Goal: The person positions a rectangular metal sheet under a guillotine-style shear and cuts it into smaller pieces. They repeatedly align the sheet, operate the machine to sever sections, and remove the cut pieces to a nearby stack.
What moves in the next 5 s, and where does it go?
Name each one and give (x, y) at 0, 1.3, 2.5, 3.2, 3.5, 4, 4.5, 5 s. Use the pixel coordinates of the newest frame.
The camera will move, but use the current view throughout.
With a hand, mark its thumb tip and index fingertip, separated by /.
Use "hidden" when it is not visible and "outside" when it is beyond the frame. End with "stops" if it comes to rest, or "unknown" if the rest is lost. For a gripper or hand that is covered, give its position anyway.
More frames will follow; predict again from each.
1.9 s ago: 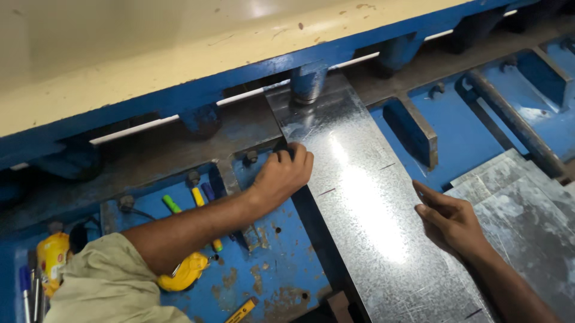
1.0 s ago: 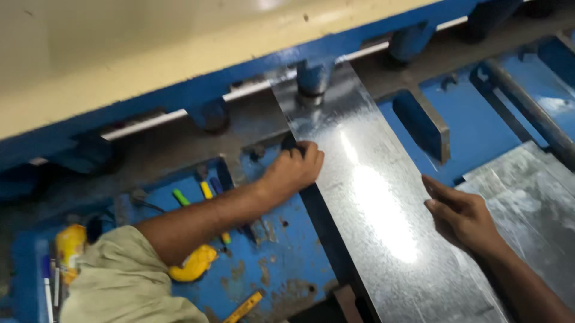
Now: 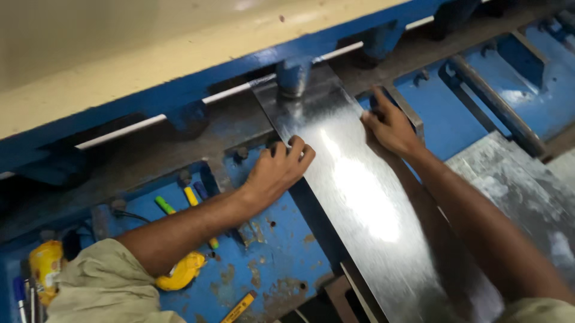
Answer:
rectangular galvanized metal sheet: (367, 202) (361, 185) (365, 196) stops
right hand: (368, 116)/(378, 86) (412, 169)/(412, 154) (414, 202)/(412, 174) stops

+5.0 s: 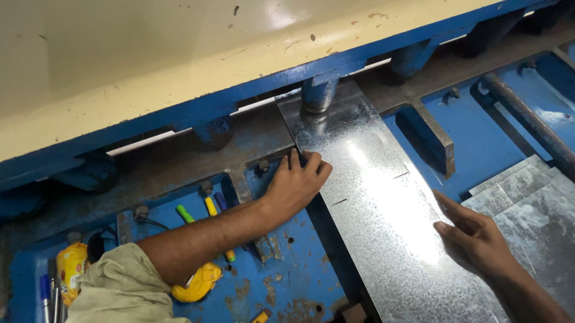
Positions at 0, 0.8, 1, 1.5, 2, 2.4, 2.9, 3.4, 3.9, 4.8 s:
rectangular galvanized metal sheet: (386, 218) (391, 222) (393, 223) (390, 221) (388, 218) (383, 214) (365, 188) (368, 185) (372, 177) (359, 181)
left hand: (312, 174)/(313, 161) (308, 171)/(312, 161) (308, 170)/(313, 161) (309, 170)/(312, 160) (305, 174)/(313, 160) (306, 168)/(318, 155) (313, 167)/(320, 158) (321, 168)/(321, 163) (317, 156)/(319, 152) (315, 170)/(318, 164)
right hand: (439, 224)/(439, 196) (440, 220)/(434, 192) (440, 220)/(435, 193) (440, 220)/(435, 192) (438, 219)/(445, 182) (429, 210)/(438, 170) (440, 168)/(448, 138) (447, 216)/(456, 183) outside (427, 279)/(430, 202)

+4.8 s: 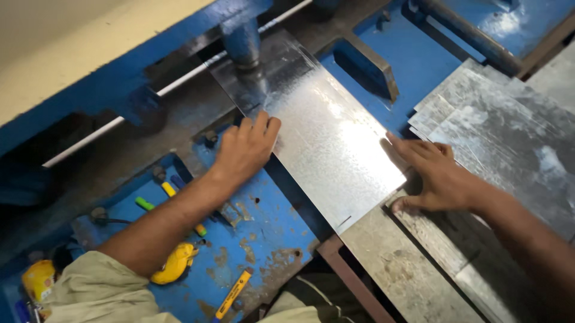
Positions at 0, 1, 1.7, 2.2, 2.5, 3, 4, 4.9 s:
rectangular galvanized metal sheet: (312, 133) (288, 98) stops
left hand: (266, 133)/(267, 125) (263, 129)/(260, 114) (261, 126)/(254, 110) stops
right hand: (394, 209)/(385, 137) (340, 139)/(341, 83) (336, 138)/(338, 84) stops

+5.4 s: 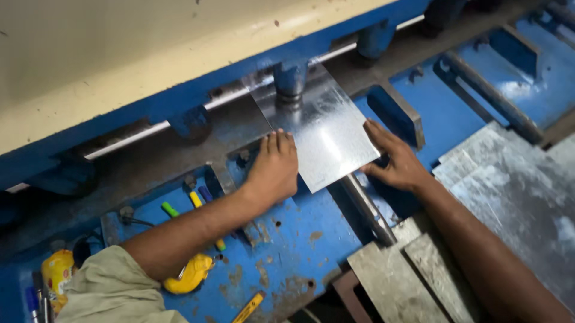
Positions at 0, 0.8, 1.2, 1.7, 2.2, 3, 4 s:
rectangular galvanized metal sheet: (315, 127) (345, 136) (326, 139) (315, 129) (312, 122) stops
left hand: (292, 166)/(286, 133) (297, 177)/(297, 163) (277, 164)/(283, 135) (280, 151)/(281, 135) (278, 144)/(281, 121) stops
right hand: (360, 168)/(367, 122) (390, 155)/(398, 126) (372, 187)/(369, 147) (368, 174)/(368, 131) (358, 170)/(360, 125) stops

